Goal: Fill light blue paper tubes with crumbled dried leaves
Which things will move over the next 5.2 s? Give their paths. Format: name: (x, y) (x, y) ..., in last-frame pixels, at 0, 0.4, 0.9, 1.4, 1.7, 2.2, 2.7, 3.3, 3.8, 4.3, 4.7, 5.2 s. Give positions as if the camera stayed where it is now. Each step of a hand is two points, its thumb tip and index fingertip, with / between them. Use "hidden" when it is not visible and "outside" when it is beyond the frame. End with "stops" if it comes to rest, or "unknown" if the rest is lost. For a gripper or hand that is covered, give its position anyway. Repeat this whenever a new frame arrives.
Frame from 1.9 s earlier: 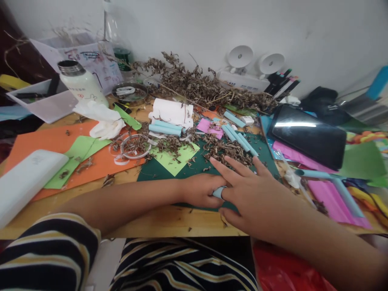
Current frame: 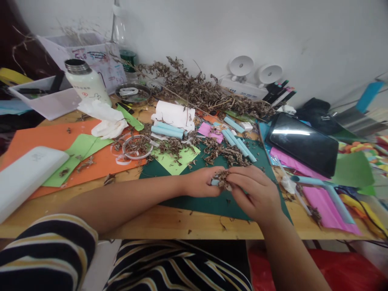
pinch of crumbled dried leaves: hidden hidden hidden hidden hidden hidden hidden hidden (235, 172) (235, 175) (235, 177) (231, 178)
right hand: (233, 183)/(224, 181) (227, 186)/(222, 181) (228, 182)/(222, 180) (228, 188)/(220, 184) (233, 175)/(228, 173) (231, 194)/(231, 183) (226, 182)/(224, 181) (219, 199)/(220, 192) (240, 194)/(225, 189) (231, 190)/(229, 195) (235, 179)/(234, 168) (231, 175)/(228, 176)

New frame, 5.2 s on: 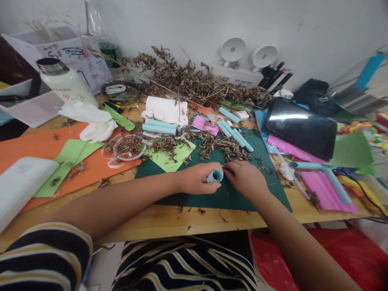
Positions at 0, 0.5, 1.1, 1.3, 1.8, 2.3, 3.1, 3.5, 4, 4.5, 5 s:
pinch of crumbled dried leaves: (228, 171) (213, 178) (214, 176) (217, 180) (217, 176) hidden hidden hidden hidden hidden hidden
small dried leaf bits: hidden hidden hidden hidden hidden hidden hidden hidden (223, 196) (224, 191) (225, 187)
left hand: (218, 186)/(217, 182) (215, 188)/(218, 180) (214, 190)/(220, 183) (216, 190)/(218, 183) (215, 189)/(219, 185) (222, 195)/(219, 184) (217, 192)/(219, 183) (217, 190)/(217, 184) stops
right hand: (227, 169)/(225, 169) (225, 180)/(217, 175) (223, 177)/(217, 176) (222, 183)/(217, 184) (217, 179)/(213, 171) (215, 190)/(213, 189) (224, 188)/(218, 176) (215, 199)/(215, 185) (248, 177)/(235, 179) (210, 200)/(220, 197) (228, 188)/(228, 188)

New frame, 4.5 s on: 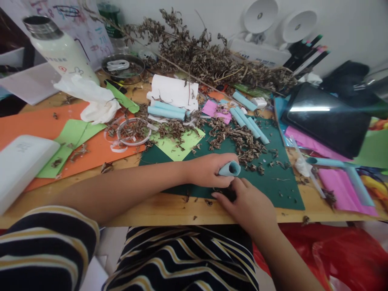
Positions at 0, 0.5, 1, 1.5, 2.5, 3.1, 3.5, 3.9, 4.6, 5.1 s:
small dried leaf bits: (237, 184) (239, 179) (234, 173) hidden hidden hidden hidden hidden hidden hidden
small dried leaf bits: hidden hidden hidden hidden hidden hidden (209, 204) hidden hidden (248, 177)
right hand: (218, 191)/(229, 189) (241, 180)/(240, 181) (239, 172)/(236, 170) (225, 182)/(227, 177) (241, 171)/(235, 172) (237, 184)/(234, 182) (231, 184)/(230, 170) (209, 204)/(209, 202) (191, 198)/(191, 201) (246, 180)/(242, 183)

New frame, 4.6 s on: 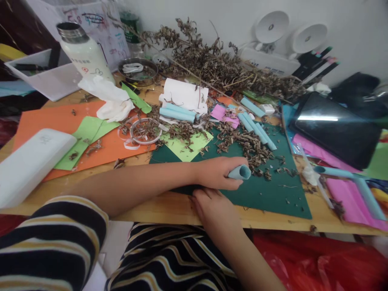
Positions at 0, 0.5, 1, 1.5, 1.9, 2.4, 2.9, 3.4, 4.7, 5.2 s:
light blue paper tube: (239, 173) (239, 173) (234, 174) (234, 175) (234, 175) (232, 175) (236, 173) (236, 174) (232, 173) (233, 174)
clump of crumbled dried leaves: hidden hidden hidden hidden hidden hidden (254, 159) (257, 162) (244, 166) (242, 166)
right hand: (198, 198)/(198, 201) (257, 182)/(253, 184) (241, 186)/(236, 179) (259, 172)/(255, 176) (254, 181)/(249, 175) (253, 196)/(239, 181) (253, 165)/(260, 150) (260, 159)/(261, 158) (255, 179)/(246, 171) (253, 173)/(248, 171)

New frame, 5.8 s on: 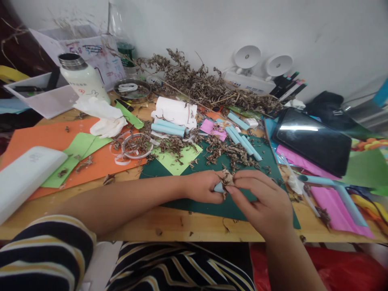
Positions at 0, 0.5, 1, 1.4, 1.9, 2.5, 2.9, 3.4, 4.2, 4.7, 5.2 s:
right hand: (232, 188)/(232, 189) (233, 187)/(227, 183) (237, 192)/(228, 189) (233, 188)/(227, 188) (225, 196)/(223, 190) (240, 183)/(233, 183) (231, 181)/(218, 176) (233, 188)/(229, 188) (233, 193)/(227, 189) (233, 201)/(225, 188) (247, 192)/(237, 184)

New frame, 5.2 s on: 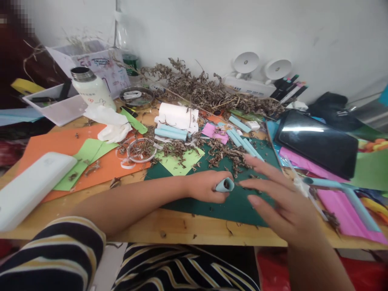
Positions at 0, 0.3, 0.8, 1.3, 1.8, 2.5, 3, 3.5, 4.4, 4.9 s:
right hand: (249, 194)/(238, 186) (248, 199)/(238, 190) (238, 200)/(229, 195) (240, 202)/(232, 195) (239, 205)/(233, 198) (246, 206)/(236, 199) (233, 201)/(234, 204) (216, 208)/(214, 209) (170, 238)/(164, 242) (250, 200)/(245, 201)

